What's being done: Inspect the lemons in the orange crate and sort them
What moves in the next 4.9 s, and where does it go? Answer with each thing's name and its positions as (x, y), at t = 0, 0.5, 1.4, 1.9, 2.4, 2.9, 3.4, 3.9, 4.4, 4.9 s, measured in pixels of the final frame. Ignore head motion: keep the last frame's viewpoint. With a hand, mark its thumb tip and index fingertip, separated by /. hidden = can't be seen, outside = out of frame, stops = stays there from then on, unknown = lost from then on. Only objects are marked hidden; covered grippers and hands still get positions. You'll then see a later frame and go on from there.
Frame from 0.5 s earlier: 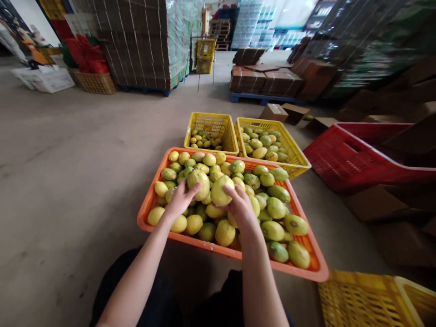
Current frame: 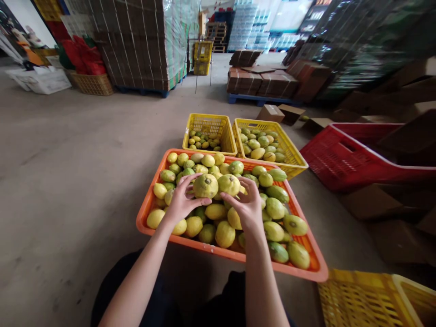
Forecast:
yellow-green lemon: (206, 186) (198, 188) (192, 187) (185, 171) (189, 174) (192, 177) (192, 182) (201, 194) (199, 185) (198, 181)
pale yellow lemon: (229, 185) (223, 188) (215, 191) (228, 176) (232, 181) (231, 185) (221, 186) (226, 198) (222, 190) (218, 187)
left hand: (212, 200)/(201, 176) (201, 182)/(197, 177) (184, 173)/(191, 177) (178, 159)/(184, 160) (184, 163)/(190, 164) (185, 168)/(193, 168) (184, 172)/(192, 168) (195, 178)/(200, 175) (190, 169)/(198, 167) (192, 173)/(199, 171)

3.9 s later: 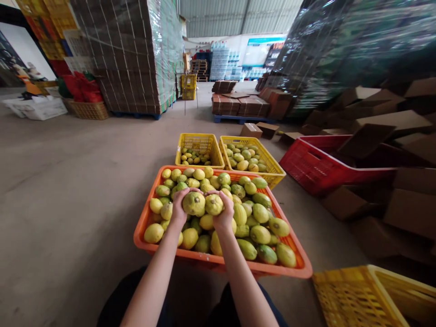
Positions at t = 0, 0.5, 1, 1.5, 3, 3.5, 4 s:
yellow-green lemon: (193, 203) (191, 195) (190, 193) (191, 193) (194, 190) (188, 191) (186, 198)
pale yellow lemon: (214, 204) (211, 198) (207, 196) (207, 196) (212, 189) (215, 194) (211, 199)
left hand: (187, 189)/(191, 186) (182, 182)/(189, 179) (185, 185)/(190, 183) (185, 183)/(189, 182) (199, 197)/(196, 180) (185, 181)/(186, 175) (178, 183)/(182, 181)
right hand: (219, 191)/(213, 198) (217, 184)/(211, 188) (206, 187)/(206, 189) (205, 186)/(203, 193) (206, 194)/(212, 183) (220, 189)/(219, 182) (218, 189)/(211, 186)

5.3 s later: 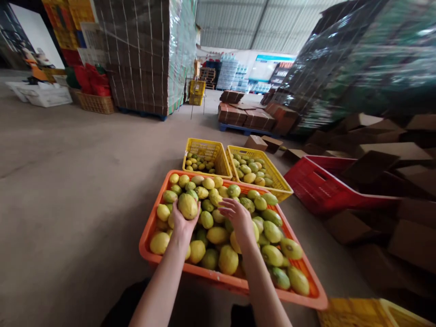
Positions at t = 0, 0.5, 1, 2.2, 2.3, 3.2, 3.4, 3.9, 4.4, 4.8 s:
yellow-green lemon: (188, 206) (200, 219) (249, 150) (251, 156) stops
green lemon: hidden (263, 222) (263, 222) (233, 221) (230, 221) (207, 214) (191, 206) (175, 209) (175, 211) (169, 209)
left hand: (179, 198)/(182, 195) (211, 209)/(215, 208) (267, 146)/(258, 153) (197, 246)/(191, 237) (198, 243)/(193, 232) (221, 224)/(209, 209) (191, 193)/(194, 199) (170, 194)/(174, 195) (171, 189)/(177, 198) (167, 190)/(172, 197)
right hand: (230, 200)/(223, 202) (282, 216)/(274, 215) (310, 227)/(301, 227) (231, 220)/(234, 214) (227, 224)/(234, 216) (234, 209)/(229, 208) (229, 212)/(230, 216) (223, 244)/(235, 249) (210, 259)/(204, 249) (198, 268)/(189, 249)

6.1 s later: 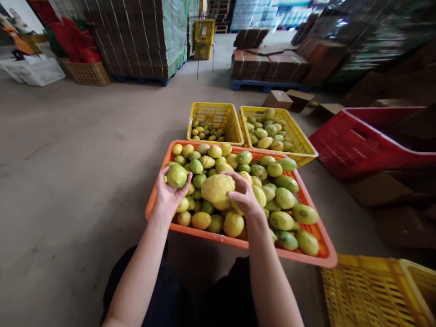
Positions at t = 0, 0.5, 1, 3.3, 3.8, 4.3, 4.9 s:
green lemon: (176, 175) (197, 173) (203, 179) (204, 175) (209, 174) (204, 175) (200, 175)
large ridged yellow lemon: (218, 188) (233, 179) (227, 179) (228, 175) (232, 174) (227, 180) (229, 183)
left hand: (170, 166)/(177, 164) (209, 177)/(192, 163) (217, 192)/(202, 169) (218, 182)/(202, 165) (206, 174)/(201, 166) unknown
right hand: (226, 191)/(221, 176) (230, 178)/(237, 168) (214, 187)/(228, 166) (217, 182)/(234, 167) (238, 175)/(237, 167) (225, 174)/(224, 175) (237, 167)/(227, 173)

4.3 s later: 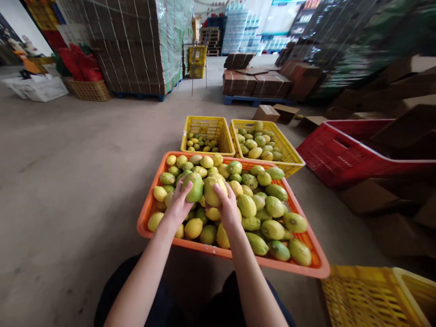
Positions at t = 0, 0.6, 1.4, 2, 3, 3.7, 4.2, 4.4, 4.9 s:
green lemon: (194, 184) (191, 184) (191, 184) (192, 191) (195, 182) (187, 174) (193, 178) (193, 173) (190, 187)
large ridged yellow lemon: (215, 189) (219, 192) (228, 188) (222, 195) hidden (228, 181) (223, 181) (225, 178) (224, 190)
right hand: (211, 182)/(212, 184) (225, 176)/(216, 182) (237, 178)/(224, 177) (233, 185)/(227, 182) unknown

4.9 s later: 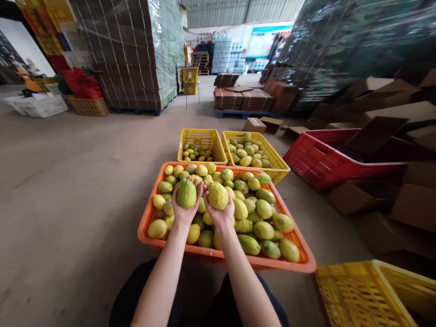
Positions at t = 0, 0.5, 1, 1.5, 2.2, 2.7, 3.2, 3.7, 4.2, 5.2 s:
green lemon: (187, 193) (189, 197) (191, 201) (204, 135) hidden hidden hidden hidden hidden hidden
large ridged yellow lemon: (217, 195) (219, 199) (221, 201) (220, 203) (234, 190) (284, 168) hidden hidden hidden hidden
smooth golden lemon: (230, 193) (230, 193) (230, 193) (230, 193) (230, 193) (230, 193) (230, 193) (228, 195) (251, 201) (331, 221)
left hand: (180, 186)/(187, 176) (182, 188)/(183, 179) (185, 197)/(185, 187) (205, 141)/(210, 139) (147, 213)/(158, 215) unknown
right hand: (222, 190)/(213, 181) (224, 191)/(221, 185) (227, 193)/(223, 188) (228, 194)/(223, 189) (238, 180)/(235, 178) (296, 163)/(288, 159) (280, 175)/(280, 174) (228, 196)/(238, 191) unknown

